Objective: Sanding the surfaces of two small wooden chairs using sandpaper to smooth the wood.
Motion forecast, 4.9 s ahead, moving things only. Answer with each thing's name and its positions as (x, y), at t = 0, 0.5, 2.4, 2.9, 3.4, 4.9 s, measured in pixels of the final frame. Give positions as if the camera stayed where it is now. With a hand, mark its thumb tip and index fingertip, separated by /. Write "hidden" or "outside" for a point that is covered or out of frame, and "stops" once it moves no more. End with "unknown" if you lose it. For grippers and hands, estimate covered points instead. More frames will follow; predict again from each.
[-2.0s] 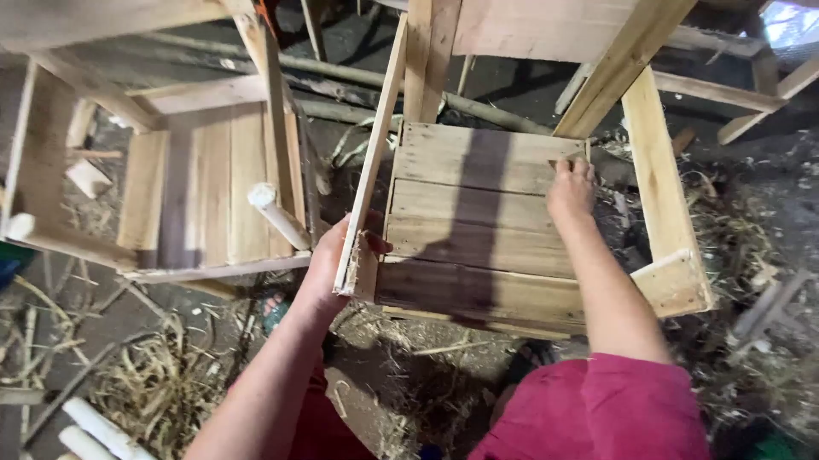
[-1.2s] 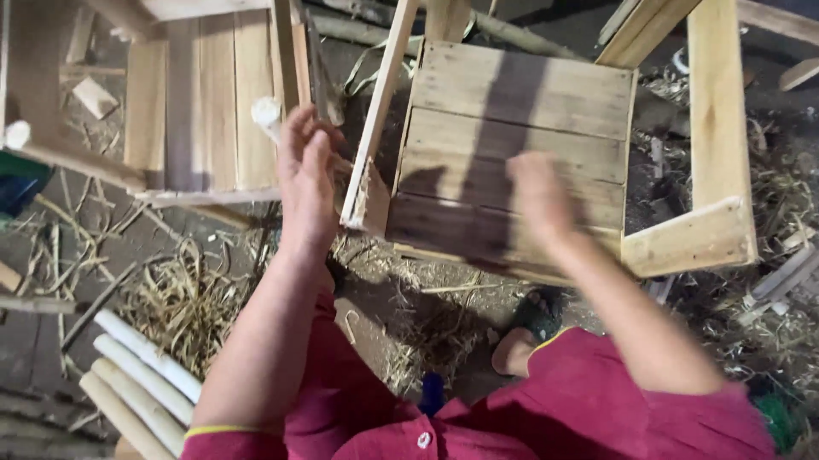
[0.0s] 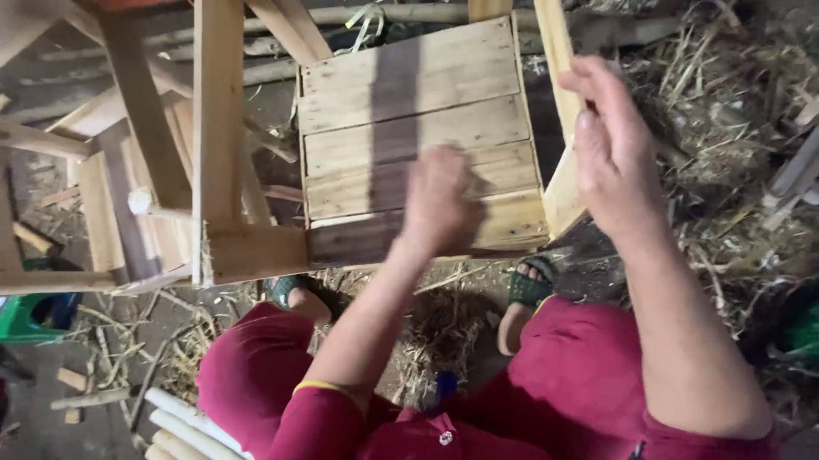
larger wooden armchair with plywood back: (409, 121) (397, 129) (365, 157) (336, 172) (383, 161) (335, 180)
maroon sandpaper piece: (467, 185) (513, 215) (329, 201) (451, 277) (153, 300) (180, 248)
left hand: (456, 193)/(465, 192) (511, 232)/(516, 187) (331, 208)/(331, 183) (463, 301)/(470, 273) (136, 311)/(167, 304) (142, 266)/(177, 230)
right hand: (586, 114)/(576, 60) (555, 152)/(530, 90) (551, 183)/(507, 147) (541, 150)/(510, 122) (581, 76)/(539, 92) (684, 42)/(666, 36)

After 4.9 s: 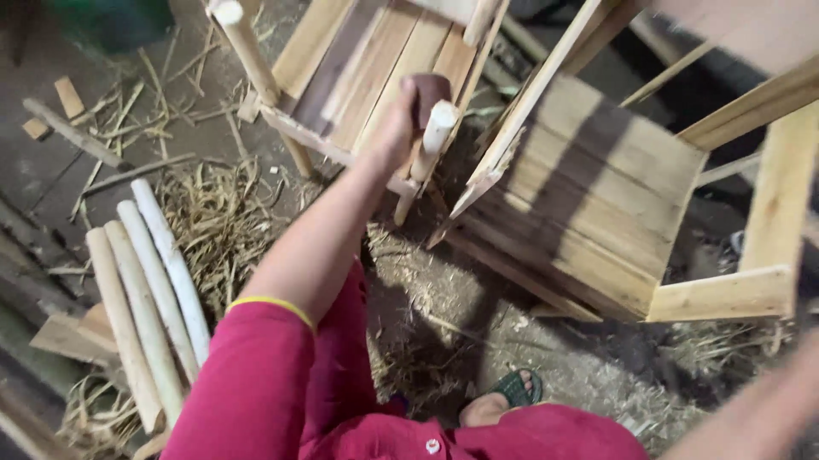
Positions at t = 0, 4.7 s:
maroon sandpaper piece: (429, 97) (538, 192)
left hand: (401, 78)/(435, 83) (550, 217)/(560, 189)
right hand: (818, 312)/(809, 299) (550, 374)/(535, 358)

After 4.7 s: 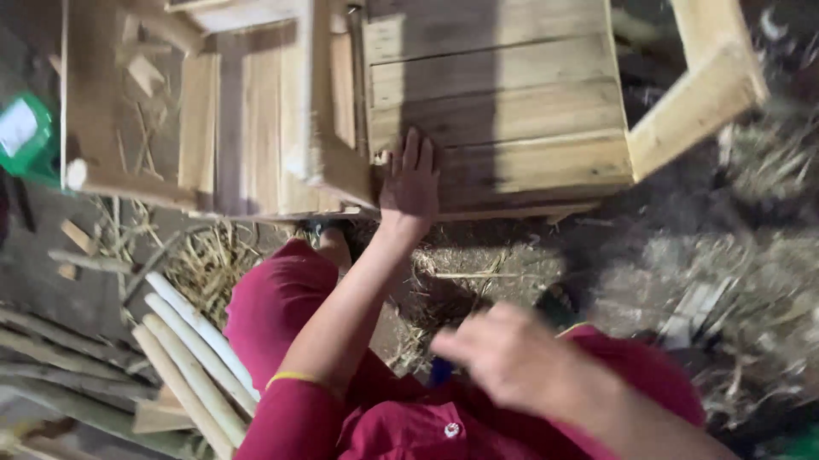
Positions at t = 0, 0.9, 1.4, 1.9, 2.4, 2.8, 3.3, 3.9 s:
maroon sandpaper piece: (407, 156) (608, 192) (401, 320) (218, 193) (291, 118) (295, 57) (175, 76) outside
maroon sandpaper piece: hidden hidden hidden (465, 256) (479, 105) (447, 130) (442, 136) (446, 119)
left hand: (436, 170)/(425, 139) (603, 229)/(621, 211) (386, 358)/(404, 328) (240, 210)/(237, 191) (315, 133)/(302, 108) (311, 65)/(302, 43) (192, 54)/(206, 77) outside
right hand: (468, 348)/(442, 342) (484, 371)/(484, 364) (475, 385)/(448, 382) (481, 282)/(462, 242) (477, 114)/(472, 86) (433, 122)/(437, 101) (436, 131)/(434, 95) (439, 130)/(435, 97)

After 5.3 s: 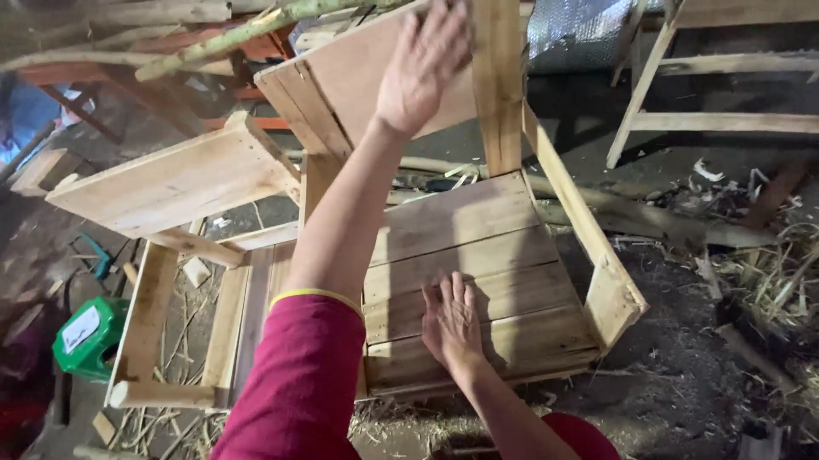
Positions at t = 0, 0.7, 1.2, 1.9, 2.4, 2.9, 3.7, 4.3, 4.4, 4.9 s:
maroon sandpaper piece: (448, 32) (350, 100) (417, 371) hidden hidden hidden hidden (247, 386) (255, 432) (381, 397)
maroon sandpaper piece: (442, 300) (445, 294) (415, 321) (318, 187) (293, 139) (423, 224) (417, 270) (415, 378) (473, 376) (399, 406)
left hand: (449, 69)/(468, 31) (356, 121)/(383, 105) (414, 368)/(404, 366) (286, 360)/(274, 317) (306, 340)/(332, 322) (306, 336)/(331, 326) (296, 334)/(321, 328) (233, 371)/(227, 363) (251, 425)/(252, 418) (385, 414)/(380, 390)
right hand: (432, 315)/(428, 280) (430, 312)/(428, 285) (418, 333)/(410, 286) (330, 203)/(340, 204) (320, 151)/(275, 146) (418, 226)/(423, 219) (410, 264)/(427, 260) (425, 353)/(427, 360) (440, 368)/(447, 369) (405, 423)/(432, 435)

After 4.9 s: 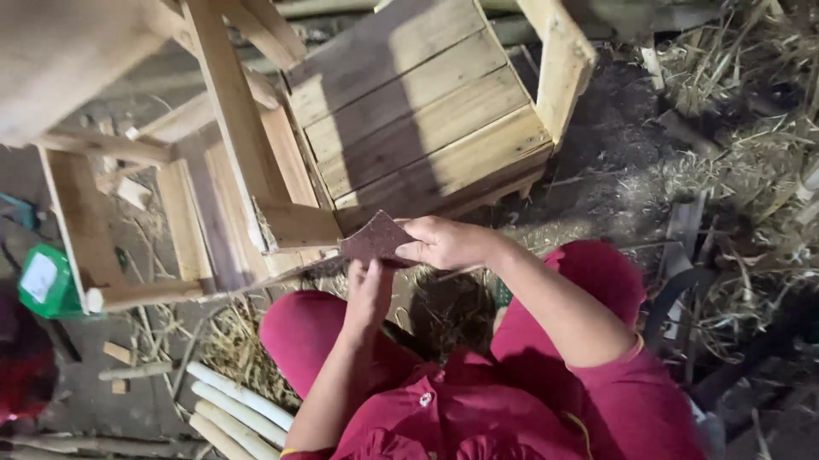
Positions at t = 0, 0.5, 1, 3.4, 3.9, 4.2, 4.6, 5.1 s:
larger wooden armchair with plywood back: (409, 102) (405, 94) (399, 83) hidden hidden hidden (402, 119) (395, 77)
maroon sandpaper piece: (369, 245) (430, 125) (435, 16) (352, 206) (462, 198) (365, 322) (250, 266) (202, 108)
left hand: (376, 255)/(367, 242) (420, 147)/(431, 117) (448, 28)/(445, 4) (378, 193)/(380, 176) (464, 206)/(465, 178) (352, 329)/(359, 310) (274, 292)/(235, 253) (225, 123)/(195, 81)
right hand: (396, 250)/(423, 253) (608, 35)/(565, 12) (614, 41)/(561, 34) unknown

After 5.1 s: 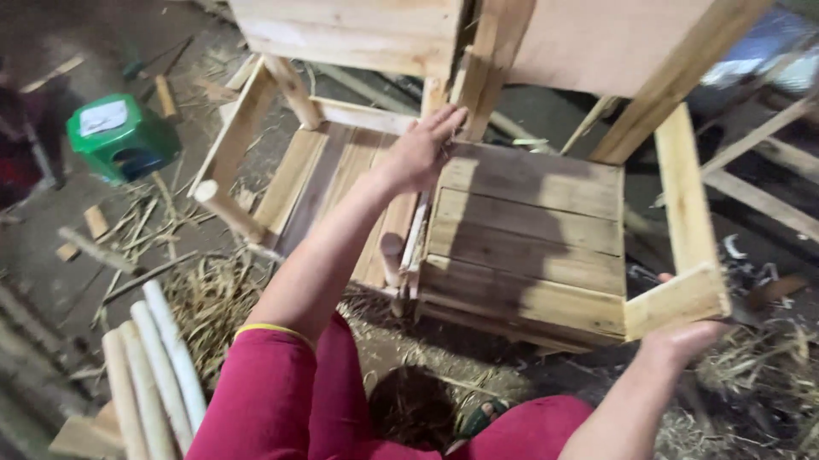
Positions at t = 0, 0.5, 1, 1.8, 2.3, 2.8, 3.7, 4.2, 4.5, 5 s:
larger wooden armchair with plywood back: (544, 198) (537, 204) (520, 204) (539, 196) (526, 205) (540, 228) (508, 222) (509, 223) (513, 222) (513, 231)
maroon sandpaper piece: (450, 128) (454, 95) (441, 300) hidden hidden (564, 257) (583, 283) (696, 289) (506, 322) (424, 341)
left hand: (455, 149)/(464, 110) (463, 115)/(468, 87) (418, 320)/(461, 298) (724, 327)/(723, 273) (700, 320)/(696, 273) (564, 268)/(570, 252) (583, 292)/(576, 295) (681, 313)/(703, 282) (485, 313)/(502, 304) (414, 334)/(414, 326)
right hand: (729, 311)/(713, 270) (718, 307)/(703, 288) (723, 302)/(686, 268) (751, 299)/(727, 265) (734, 308)/(713, 271) (751, 315)/(739, 283) (727, 313)/(708, 288) (685, 317)/(710, 305) (732, 346)/(753, 301) (666, 311)/(673, 314)

